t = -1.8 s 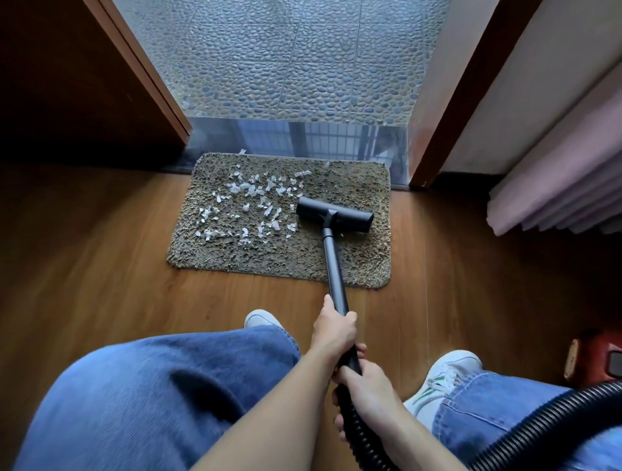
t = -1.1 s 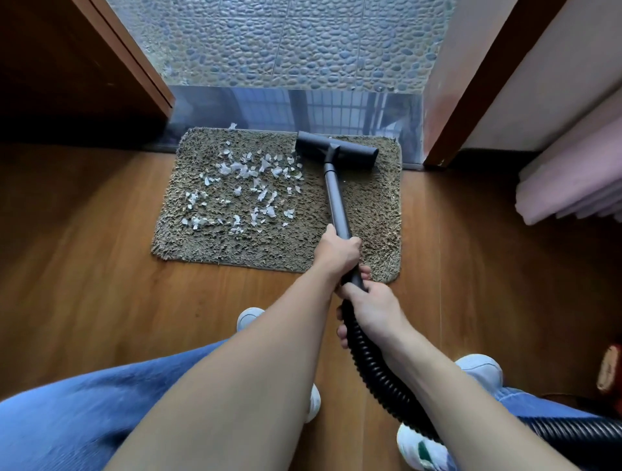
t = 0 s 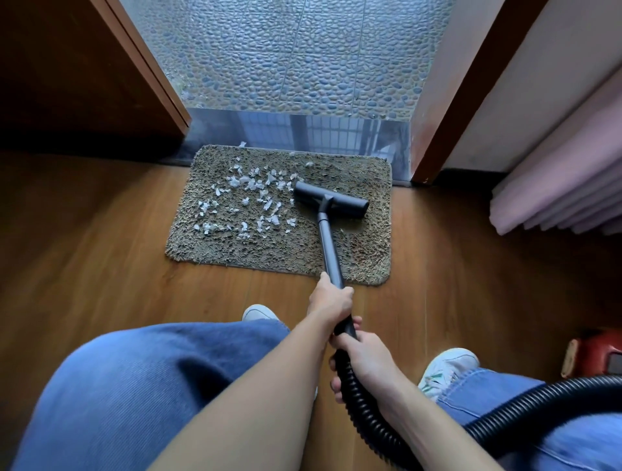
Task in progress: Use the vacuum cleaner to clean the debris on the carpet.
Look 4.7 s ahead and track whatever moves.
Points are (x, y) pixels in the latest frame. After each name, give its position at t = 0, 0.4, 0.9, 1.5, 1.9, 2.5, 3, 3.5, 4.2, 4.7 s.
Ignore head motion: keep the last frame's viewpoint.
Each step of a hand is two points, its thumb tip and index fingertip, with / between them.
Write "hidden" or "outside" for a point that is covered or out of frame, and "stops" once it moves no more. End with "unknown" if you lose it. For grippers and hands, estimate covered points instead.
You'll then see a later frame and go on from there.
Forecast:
black vacuum wand with floor nozzle and hose: (330, 256) (339, 280) (341, 229) (343, 279) (342, 317) (275, 314) (258, 318) (247, 293) (291, 320) (283, 281)
left hand: (351, 292)/(336, 282) (352, 318)/(331, 298) (359, 257)/(347, 255) (364, 325)/(335, 299) (369, 369)/(333, 336) (313, 350)/(291, 331) (303, 349)/(287, 332) (280, 318)/(278, 314) (328, 357)/(325, 346) (315, 311)/(313, 306)
right hand: (330, 340)/(330, 348) (340, 376)/(340, 387) (335, 294)/(336, 298) (339, 381)/(340, 388) (341, 439)/(345, 447) (301, 449)/(329, 451) (287, 444)/(320, 450) (256, 395)/(283, 402) (313, 455)/(345, 466) (301, 385)/(326, 391)

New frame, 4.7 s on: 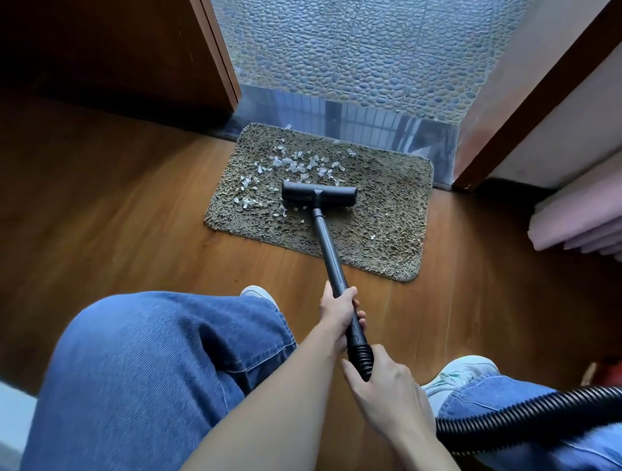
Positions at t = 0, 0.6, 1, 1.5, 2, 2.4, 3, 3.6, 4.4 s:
black vacuum wand with floor nozzle and hose: (330, 260) (325, 230) (317, 261) (270, 273) (258, 247) (267, 264) (273, 249) (267, 227) (280, 211)
left hand: (353, 294)/(352, 289) (346, 259)/(342, 252) (339, 295)/(337, 289) (298, 300)/(296, 296) (285, 277)/(277, 269) (294, 292)/(284, 285) (299, 281)/(289, 275) (284, 264)/(281, 256) (295, 250)/(291, 238)
right hand: (343, 356)/(364, 366) (337, 304)/(350, 308) (330, 355)/(344, 337) (285, 364)/(298, 337) (265, 327)/(283, 305) (282, 357)/(294, 326) (287, 335)/(304, 331) (239, 305)/(250, 312) (255, 288)/(260, 294)

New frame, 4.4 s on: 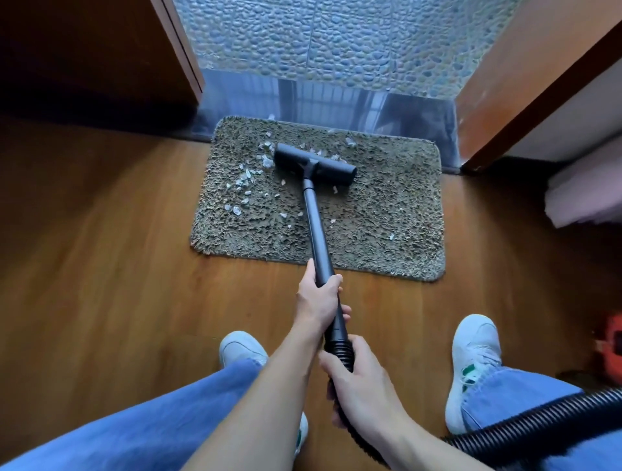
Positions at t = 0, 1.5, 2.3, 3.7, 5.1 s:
black vacuum wand with floor nozzle and hose: (317, 236) (280, 154) (277, 147) (362, 180) (286, 211)
left hand: (338, 280)/(324, 261) (292, 190)/(279, 185) (300, 178)/(278, 164) (385, 216)/(356, 200) (318, 251)/(306, 246)
right hand: (322, 352)/(328, 356) (276, 224)/(280, 235) (276, 214)/(283, 221) (359, 262)/(365, 270) (297, 309)/(311, 319)

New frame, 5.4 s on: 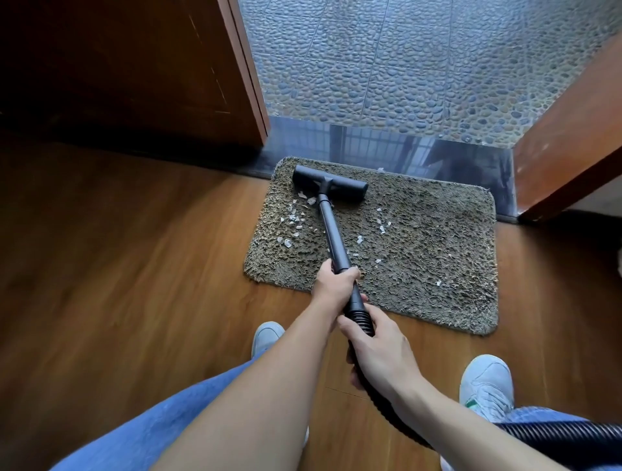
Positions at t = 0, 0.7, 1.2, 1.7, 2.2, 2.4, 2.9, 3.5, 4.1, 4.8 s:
black vacuum wand with floor nozzle and hose: (334, 239) (304, 325) (299, 330) (315, 268) (343, 237) (345, 243) (390, 228) (378, 232) (307, 349) (290, 352)
left hand: (358, 276)/(349, 272) (342, 369)/(331, 358) (332, 378)/(314, 356) (336, 310)/(317, 288) (358, 274)/(344, 259) (361, 280)/(351, 271) (408, 267)/(393, 259) (400, 271)/(383, 265) (350, 381)/(338, 372) (330, 398)/(307, 373)
right hand: (342, 318)/(344, 317) outside/(323, 437) outside/(321, 439) (309, 379)/(317, 351) (338, 326)/(340, 320) (341, 336)/(341, 328) (385, 311)/(385, 308) (379, 323)/(382, 325) outside outside

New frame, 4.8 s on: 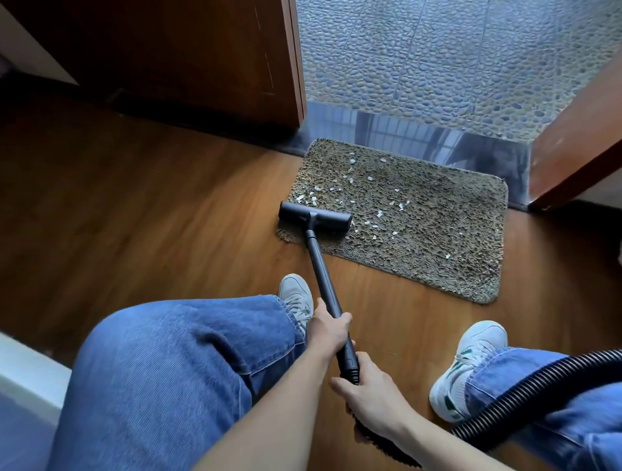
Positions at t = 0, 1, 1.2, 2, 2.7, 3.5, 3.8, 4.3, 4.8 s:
black vacuum wand with floor nozzle and hose: (322, 276) (317, 257) (319, 268) (324, 312) (323, 272) (321, 251) (315, 270) (310, 259) (316, 239)
left hand: (349, 315)/(331, 302) (336, 295)/(311, 278) (340, 311)/(314, 291) (359, 353)/(326, 334) (349, 311)/(327, 301) (342, 283)/(323, 273) (341, 305)/(321, 297) (334, 293)/(316, 288) (337, 271)/(320, 267)
right hand: (334, 379)/(341, 370) (321, 346)/(325, 348) (324, 368)/(329, 370) (345, 431)/(351, 415) (336, 371)/(338, 363) (327, 332)/(333, 334) (329, 362)/(332, 360) (323, 344)/(326, 341) (319, 312)/(326, 318)

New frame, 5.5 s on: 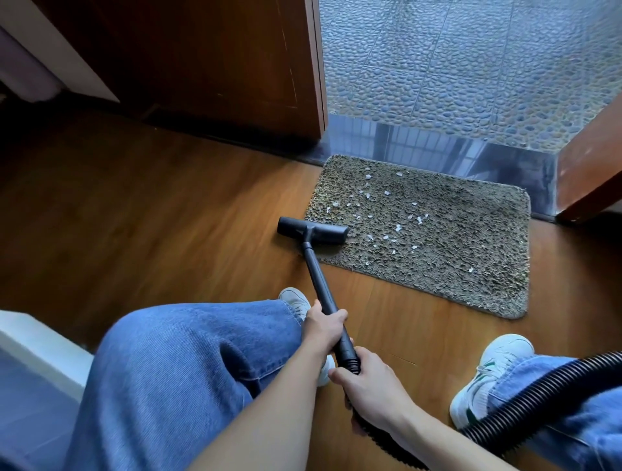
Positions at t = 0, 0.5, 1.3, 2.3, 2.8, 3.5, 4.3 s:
black vacuum wand with floor nozzle and hose: (321, 285) (347, 297) (354, 274) (316, 266) (331, 304) (345, 244) (356, 284)
left hand: (345, 316)/(333, 311) (375, 332)/(351, 320) (379, 307)/(358, 300) (343, 294)/(319, 286) (360, 337)/(336, 324) (363, 277)/(338, 263) (377, 328)/(347, 306)
right hand: (336, 370)/(340, 370) (367, 394)/(372, 392) (366, 359)/(371, 360) (329, 341)/(332, 341) (352, 404)/(357, 399) (349, 316)/(353, 320) (366, 393)/(372, 391)

